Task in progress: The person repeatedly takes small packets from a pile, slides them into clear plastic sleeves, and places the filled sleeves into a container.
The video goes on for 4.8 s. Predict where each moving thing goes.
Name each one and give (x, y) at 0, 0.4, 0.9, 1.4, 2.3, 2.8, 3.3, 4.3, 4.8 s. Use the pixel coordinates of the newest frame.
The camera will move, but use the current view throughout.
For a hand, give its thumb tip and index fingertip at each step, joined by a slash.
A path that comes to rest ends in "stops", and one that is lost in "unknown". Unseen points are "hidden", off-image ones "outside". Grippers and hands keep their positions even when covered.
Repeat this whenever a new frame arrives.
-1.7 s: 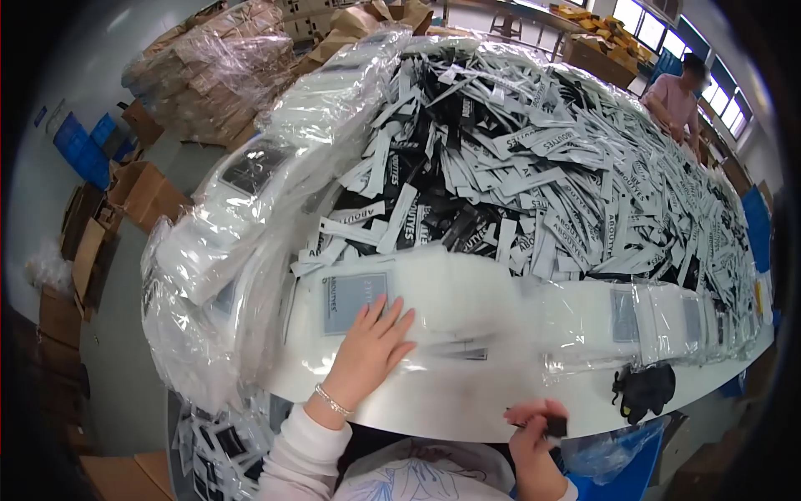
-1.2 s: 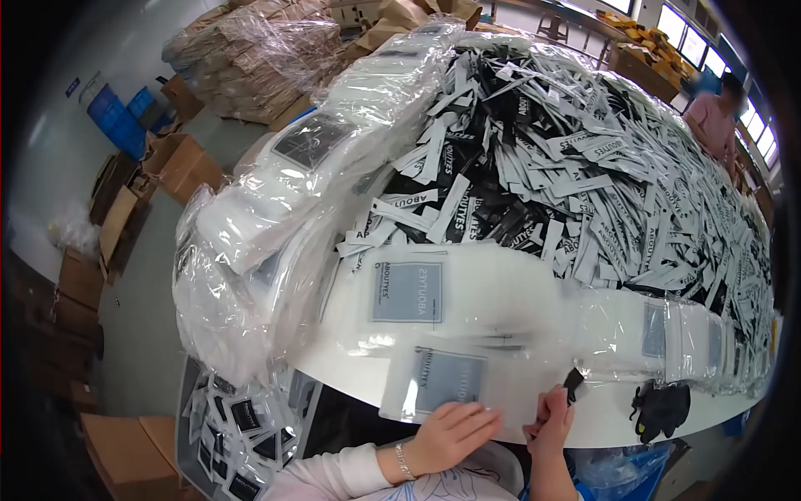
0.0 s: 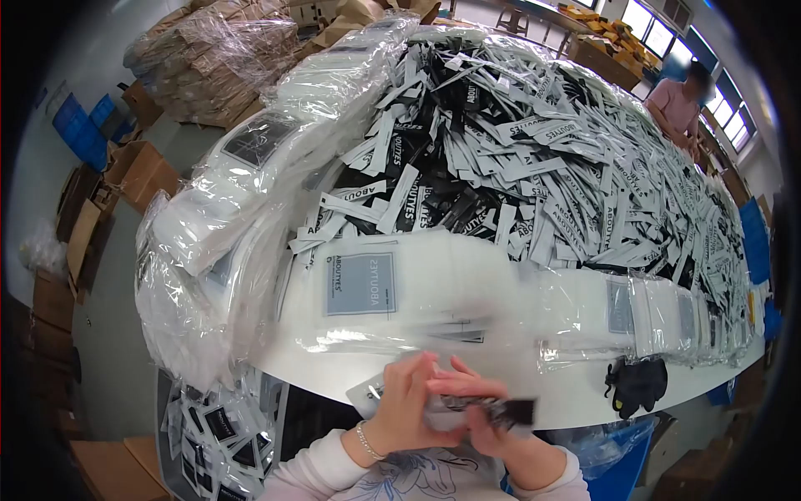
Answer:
clear plastic sleeve with blue-grey label: (398, 396) (418, 394) (430, 405) (436, 409) hidden hidden hidden hidden hidden
clear plastic sleeve with blue-grey label: (398, 283) (398, 283) (398, 283) (398, 283) (398, 283) (391, 286) (403, 298) (390, 400) (410, 427)
bunch of black and white packets: (491, 408) (467, 397) hidden hidden hidden hidden hidden hidden hidden
bunch of black and white packets: hidden hidden hidden hidden hidden (410, 175) (531, 388) (480, 417) (480, 421)
left hand: (458, 427)/(434, 357) (457, 432)/(428, 355) (438, 428)/(429, 354) (431, 415)/(434, 398) (347, 394)/(349, 379) (390, 308)/(392, 293) (383, 329)/(400, 302) (452, 428)/(464, 376) (440, 442)/(449, 387)
right hand: (470, 408)/(444, 396) (450, 415)/(462, 348) (457, 420)/(459, 406) (456, 417)/(456, 401) (436, 183)/(436, 172) (397, 166)/(413, 170) (516, 395)/(522, 380) (448, 416)/(454, 409) (447, 444)/(459, 430)

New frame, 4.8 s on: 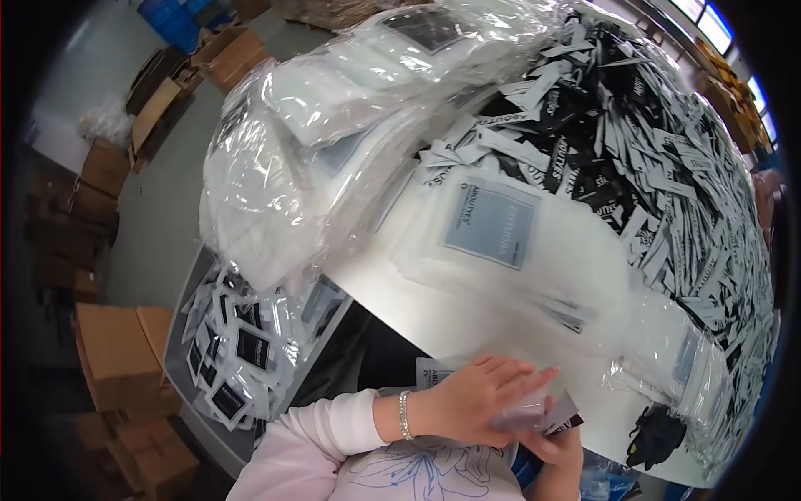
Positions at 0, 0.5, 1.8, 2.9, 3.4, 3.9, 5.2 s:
clear plastic sleeve with blue-grey label: (482, 398) (481, 381) (513, 387) hidden hidden hidden hidden
clear plastic sleeve with blue-grey label: (522, 238) (522, 238) (522, 238) (521, 236) (520, 283) (509, 328) (490, 360)
bunch of black and white packets: (557, 417) (596, 416) hidden hidden hidden hidden hidden
bunch of black and white packets: hidden hidden hidden (656, 185) (611, 426) (589, 388) (640, 391)
left hand: (510, 427)/(558, 373) (519, 421)/(538, 342) (523, 379)/(527, 372) (533, 277)/(546, 258) (522, 314)/(540, 298) (529, 379)/(539, 366) (521, 412)/(545, 339)
right hand: (516, 431)/(532, 419) (566, 418)/(547, 392) (549, 401)/(552, 392) (651, 174)/(655, 184) (608, 404)/(609, 399) (580, 369)/(578, 375) (642, 392)/(622, 390)

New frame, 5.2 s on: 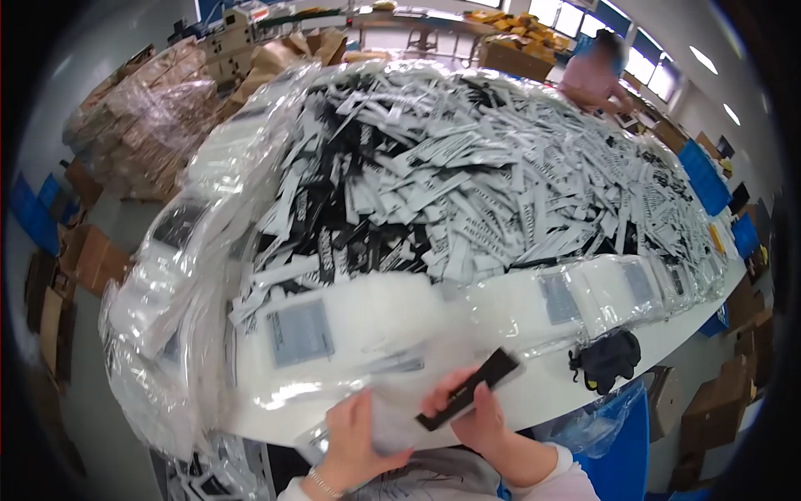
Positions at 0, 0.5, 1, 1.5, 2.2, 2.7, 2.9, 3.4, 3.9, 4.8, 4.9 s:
clear plastic sleeve with blue-grey label: (365, 428) (359, 427) (354, 428) (347, 429) (382, 443) hidden hidden hidden hidden hidden hidden
clear plastic sleeve with blue-grey label: (338, 323) (338, 323) (338, 323) (338, 323) (338, 323) (338, 323) (338, 323) (338, 323) (338, 323) (345, 370) (361, 388)
bunch of black and white packets: (469, 390) (431, 412) (443, 396) (390, 425) hidden hidden hidden hidden hidden hidden hidden
bunch of black and white packets: hidden hidden hidden hidden hidden hidden hidden (417, 235) (563, 356) (500, 395) (486, 390)
left hand: (409, 452)/(369, 398) (419, 453)/(372, 394) (417, 455)/(363, 399) (414, 450)/(362, 391) (380, 433)/(380, 426) outside/(231, 490) (258, 497)/(241, 484) (259, 479)/(254, 470) (230, 471)/(232, 469) (346, 414)/(354, 392) (369, 436)/(378, 415)
right hand: (472, 389)/(447, 401) (441, 396)/(416, 383) (452, 377)/(430, 372) (407, 446)/(399, 416) (405, 432)/(405, 422) (465, 269)/(449, 260) (439, 246)/(428, 232) (430, 243)/(412, 233) (597, 340)/(578, 348) (482, 393)/(485, 409) (464, 394)/(462, 407)

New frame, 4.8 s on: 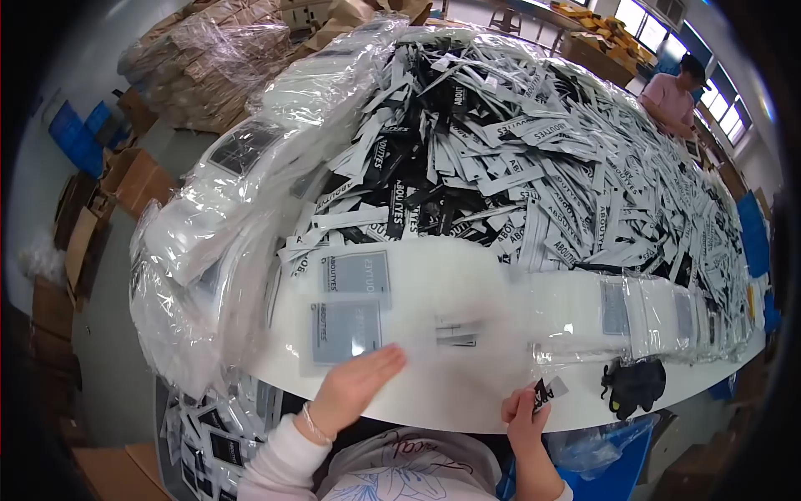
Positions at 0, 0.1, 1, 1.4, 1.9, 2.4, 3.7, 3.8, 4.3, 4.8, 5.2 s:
clear plastic sleeve with blue-grey label: (390, 333) (405, 356) (392, 416) (406, 421) (391, 411) (400, 411) (345, 447) (281, 444) hidden hidden hidden
clear plastic sleeve with blue-grey label: (394, 274) (394, 274) (394, 274) (394, 274) (394, 274) (394, 274) (394, 274) (394, 274) (394, 274) (393, 284) (398, 296)
bunch of black and white packets: (542, 393) (529, 384) (462, 427) (506, 397) (485, 410) (451, 411) hidden hidden hidden hidden hidden
bunch of black and white packets: hidden hidden hidden hidden hidden hidden hidden hidden (595, 259) (625, 321) (514, 393)
left hand: (387, 380)/(401, 359) (406, 408)/(423, 388) (425, 438)/(441, 392) (454, 454)/(440, 384) (445, 437)/(430, 373) (440, 448)/(415, 371) (326, 449)/(338, 440) (256, 446)/(256, 441) (348, 393)/(354, 379) (396, 312)/(397, 291) (386, 332)/(404, 306)
right hand: (526, 387)/(522, 404) (508, 384)/(501, 397) (434, 443)/(441, 428) (489, 395)/(473, 386) (478, 411)/(449, 385) (446, 420)/(457, 363) (437, 411)/(433, 375) (528, 289)/(541, 261) (590, 266)/(593, 258) (621, 302)/(627, 297) (490, 382)/(502, 374)

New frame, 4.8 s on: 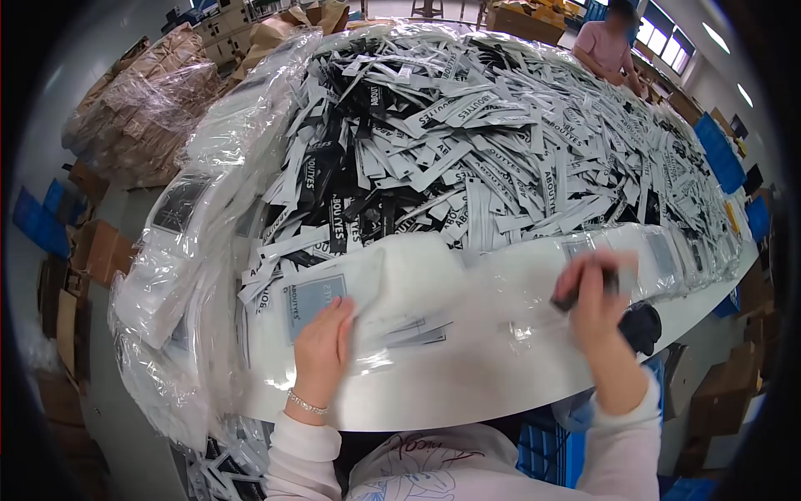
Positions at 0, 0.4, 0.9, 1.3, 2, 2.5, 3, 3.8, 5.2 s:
clear plastic sleeve with blue-grey label: (350, 298) (357, 309) (390, 372) (381, 402) (383, 420) (388, 422) (397, 419) (338, 460) hidden
bunch of black and white packets: (588, 283) (497, 377) (506, 368) (459, 393) (471, 398) (446, 394) hidden hidden hidden
left hand: (355, 326)/(350, 306) (351, 347)/(360, 319) (410, 405)/(416, 377) (434, 425)/(422, 388) (420, 444)/(417, 394) (443, 442)/(403, 383) (434, 447)/(409, 384) (324, 462)/(327, 445) (339, 339)/(334, 320)
right hand: (579, 264)/(585, 258) (470, 371)/(478, 361) (482, 368)/(485, 378) (428, 400)/(429, 391) (443, 411)/(456, 399) (426, 410)/(417, 357) (426, 438)/(424, 426) (370, 451)/(363, 439) (390, 199)/(396, 189)

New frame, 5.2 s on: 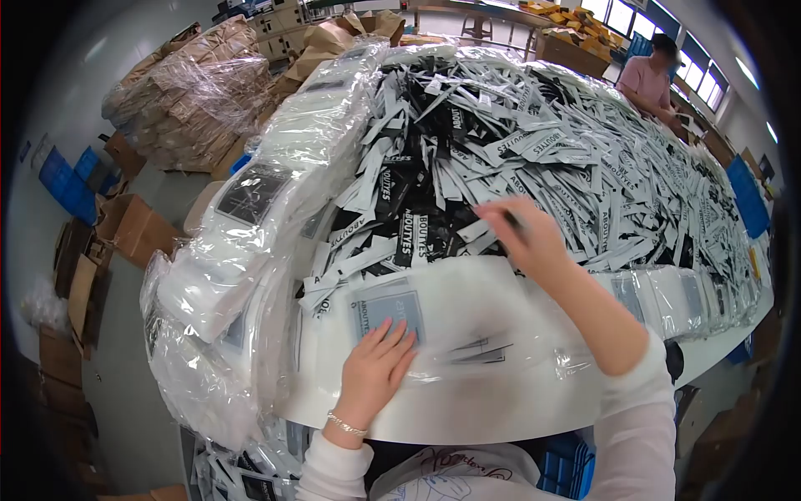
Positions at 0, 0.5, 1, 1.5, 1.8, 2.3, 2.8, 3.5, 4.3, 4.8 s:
clear plastic sleeve with blue-grey label: (422, 317) (449, 353) (421, 426) (430, 444) (420, 429) (432, 423) (431, 425) (466, 428) hidden hidden
bunch of black and white packets: (513, 223) (544, 389) (491, 423) (493, 437) (549, 394) (518, 403) hidden hidden hidden hidden
bunch of black and white packets: hidden hidden hidden hidden hidden hidden hidden hidden (467, 191) (523, 223)
left hand: (409, 352)/(406, 333) (436, 397)/(438, 382) (479, 439)/(451, 397) (465, 451)/(471, 407) (456, 444)/(439, 390) (484, 447)/(446, 386) (479, 449)/(468, 397) (449, 426)/(454, 416) (368, 466)/(367, 446) (420, 346)/(417, 329)
right hand: (488, 225)/(495, 217) (534, 386)/(539, 386) (465, 435)/(472, 428) (474, 451)/(477, 433) (533, 391)/(529, 395) (503, 411)/(485, 413) (473, 448)/(467, 434) (481, 430)/(476, 422) (462, 205)/(471, 207) (518, 208)/(530, 208)

